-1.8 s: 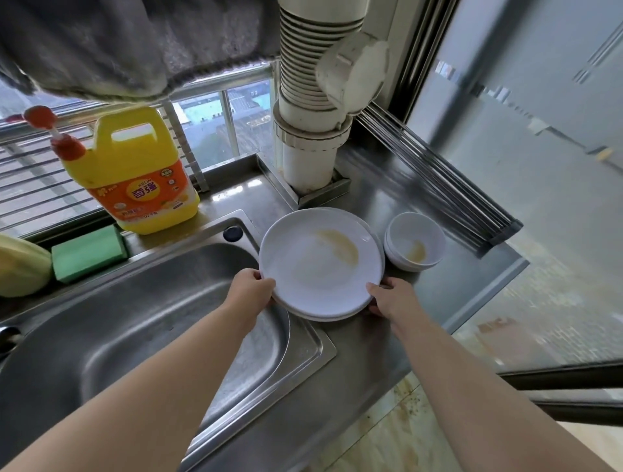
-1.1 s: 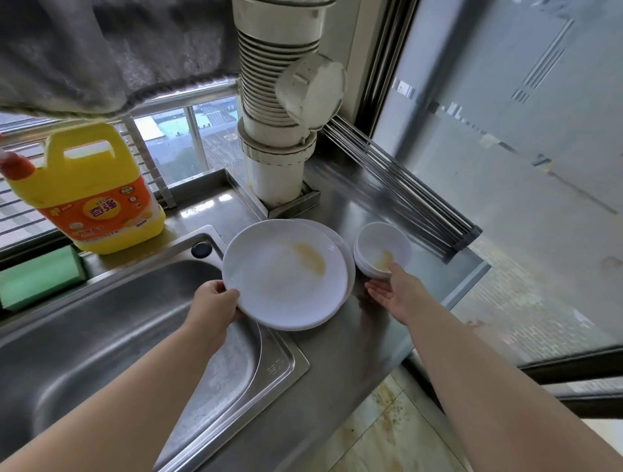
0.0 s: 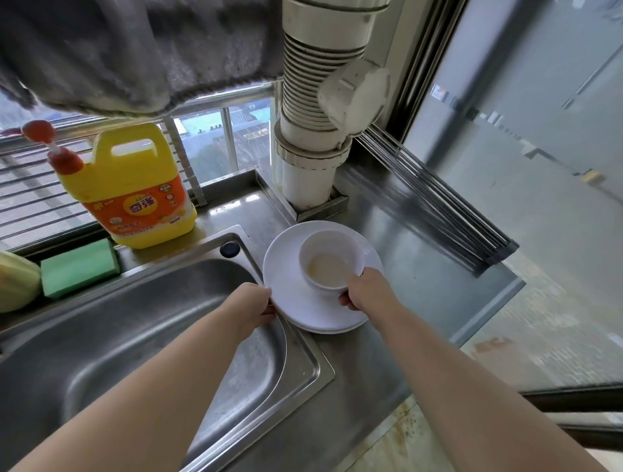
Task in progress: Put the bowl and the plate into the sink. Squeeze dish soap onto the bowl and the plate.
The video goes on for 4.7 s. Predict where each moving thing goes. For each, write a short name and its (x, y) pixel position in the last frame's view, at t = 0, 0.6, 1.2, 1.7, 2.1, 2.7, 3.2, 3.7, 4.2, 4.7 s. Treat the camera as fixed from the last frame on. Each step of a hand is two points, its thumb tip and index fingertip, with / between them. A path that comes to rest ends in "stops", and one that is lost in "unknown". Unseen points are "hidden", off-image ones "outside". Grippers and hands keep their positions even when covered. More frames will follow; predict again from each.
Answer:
white plate with yellow stain: (321, 275) (323, 277) (245, 298) (120, 392) (125, 401) (127, 406) (72, 441) stops
plain white plate: (326, 331) (329, 332) (272, 364) (169, 447) hidden hidden hidden hidden hidden hidden
small white bowl: (330, 259) (333, 262) (257, 277) (140, 373) (143, 389) (146, 398) (110, 412) stops
left hand: (269, 291)/(279, 295) (303, 242)/(289, 265) (210, 284)/(203, 304) (93, 399)/(97, 408) (102, 408)/(107, 413) (100, 410)/(87, 428) (50, 458)/(52, 443) outside outside (9, 369)/(15, 355)
right hand: (354, 278)/(347, 282) (368, 255)/(361, 269) (286, 254)/(301, 266) (156, 341)/(194, 333) (149, 361)/(199, 350) (162, 372)/(191, 365) (162, 385)/(162, 372) (111, 403)/(87, 410) (64, 286)/(66, 273) (109, 165)/(122, 144)

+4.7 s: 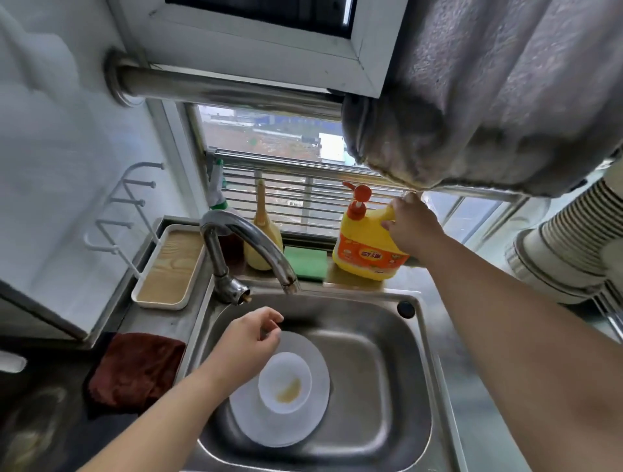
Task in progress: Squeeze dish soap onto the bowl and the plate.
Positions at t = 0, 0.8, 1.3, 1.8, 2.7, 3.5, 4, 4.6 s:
yellow dish soap pump bottle: (373, 245) (338, 414) (339, 439) (360, 443) (369, 434) (388, 423) (371, 387) (358, 414)
left hand: (280, 325)/(284, 317) (251, 372)/(258, 353) (325, 342)/(322, 312) (330, 359)/(330, 322) (327, 353)/(332, 326) (344, 367)/(349, 334) (316, 405)/(319, 406) (309, 354)/(324, 376)
right hand: (382, 218)/(394, 205) (324, 356)/(329, 332) (327, 362)/(329, 345) (347, 383)/(347, 366) (354, 369)/(359, 365) (372, 390)/(374, 370) (356, 361)/(363, 346) (341, 397)/(346, 381)

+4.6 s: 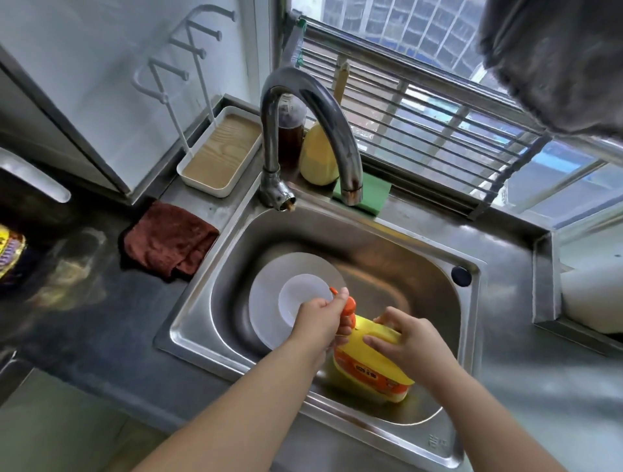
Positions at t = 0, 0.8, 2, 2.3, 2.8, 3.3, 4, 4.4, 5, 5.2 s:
small white bowl: (302, 298) (302, 298) (302, 298) (302, 298) (308, 300) (342, 271) (376, 302) stops
yellow dish soap pump bottle: (373, 358) (368, 355) (365, 352) (379, 344) (380, 342) (395, 343) (427, 345) (388, 344) (359, 354) (359, 353)
left hand: (342, 283)/(351, 310) (331, 288)/(340, 323) (316, 285)/(325, 322) (279, 293)/(270, 285) (277, 291)/(278, 290) (313, 265)/(311, 267) (357, 292)/(351, 284) (327, 283)/(333, 280) (321, 289)/(332, 311) (324, 288)/(337, 310)
right hand: (362, 336)/(372, 323) (356, 334)/(363, 320) (361, 338)/(369, 329) (381, 337)/(387, 327) (380, 336)/(388, 326) (401, 343)/(407, 336) (434, 354)/(445, 339) (386, 325)/(398, 319) (343, 326)/(352, 315) (345, 325)/(354, 316)

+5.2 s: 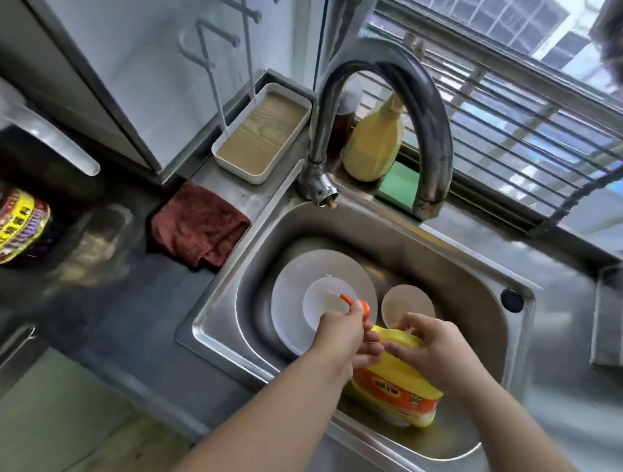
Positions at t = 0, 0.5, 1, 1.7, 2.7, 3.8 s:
small white bowl: (328, 303) (328, 303) (342, 304) (412, 313) stops
yellow dish soap pump bottle: (394, 377) (397, 371) (449, 373) (482, 390) (392, 374) (443, 369)
left hand: (360, 297)/(372, 323) (326, 285)/(326, 310) (318, 294)/(315, 299) (399, 300)/(379, 287) (372, 300)/(377, 331) (267, 287)/(266, 288)
right hand: (381, 343)/(392, 334) (388, 349)/(399, 336) (459, 377)/(454, 361) (499, 408)/(482, 382) (384, 355)/(397, 346) (454, 374)/(454, 364)

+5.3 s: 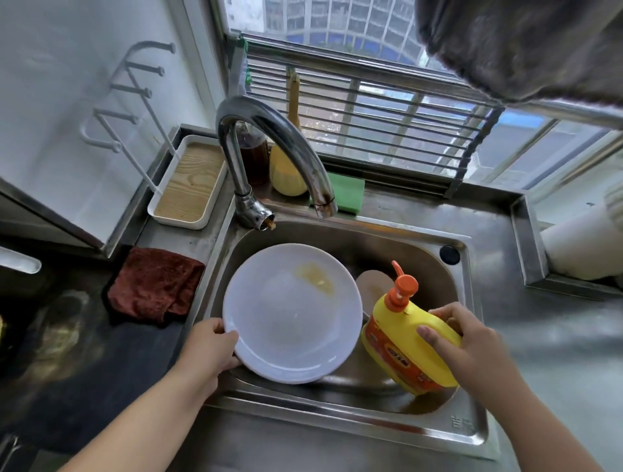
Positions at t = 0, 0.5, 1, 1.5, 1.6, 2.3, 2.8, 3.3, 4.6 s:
white plate with yellow stain: (292, 312) (282, 316) (273, 315) (261, 308) (259, 305) (243, 310) (229, 330) (220, 339) (297, 306)
plain white plate: hidden hidden (336, 337) (336, 337) (332, 332) (325, 314) (321, 328) (359, 295) (397, 296)
yellow dish soap pump bottle: (409, 344) (393, 348) (398, 359) stops
left hand: (234, 333)/(244, 328) (223, 339)/(230, 333) (213, 342)/(220, 337) (199, 335)/(206, 331) (197, 333)/(204, 329) (181, 348)/(186, 340) (167, 367)/(172, 360) (165, 373)/(170, 369) (266, 329)/(269, 319)
right hand: (416, 331)/(424, 318) (404, 336)/(412, 325) (366, 356)/(367, 357) (326, 365)/(323, 358) (332, 357)/(325, 347) (329, 342)/(327, 340) (346, 351)/(348, 349) (396, 337)/(401, 334) (449, 347)/(453, 336)

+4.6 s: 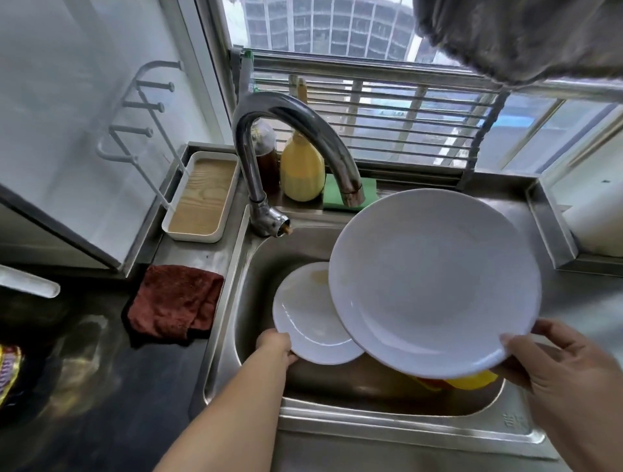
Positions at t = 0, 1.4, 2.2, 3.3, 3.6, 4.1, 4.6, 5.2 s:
white plate with yellow stain: (319, 313) hidden (356, 288) stops
plain white plate: (434, 283) (317, 328) (313, 325) stops
yellow dish soap pump bottle: (458, 381) (458, 381) (458, 381) (441, 361) (450, 383) (412, 372) (410, 353) (452, 336)
left hand: (290, 341)/(291, 331) (240, 326)/(241, 305) (267, 326)/(269, 306) (330, 334)/(329, 319) (372, 304)/(371, 331) (365, 304)/(378, 338) (359, 303)/(366, 335) (319, 315)/(314, 320)
right hand: (496, 333)/(498, 322) (371, 358)/(367, 349) (356, 354)/(352, 345) (440, 343)/(450, 342) (416, 338)/(437, 332) (400, 347)/(409, 341) (394, 338)/(401, 326) (431, 321)/(448, 328)

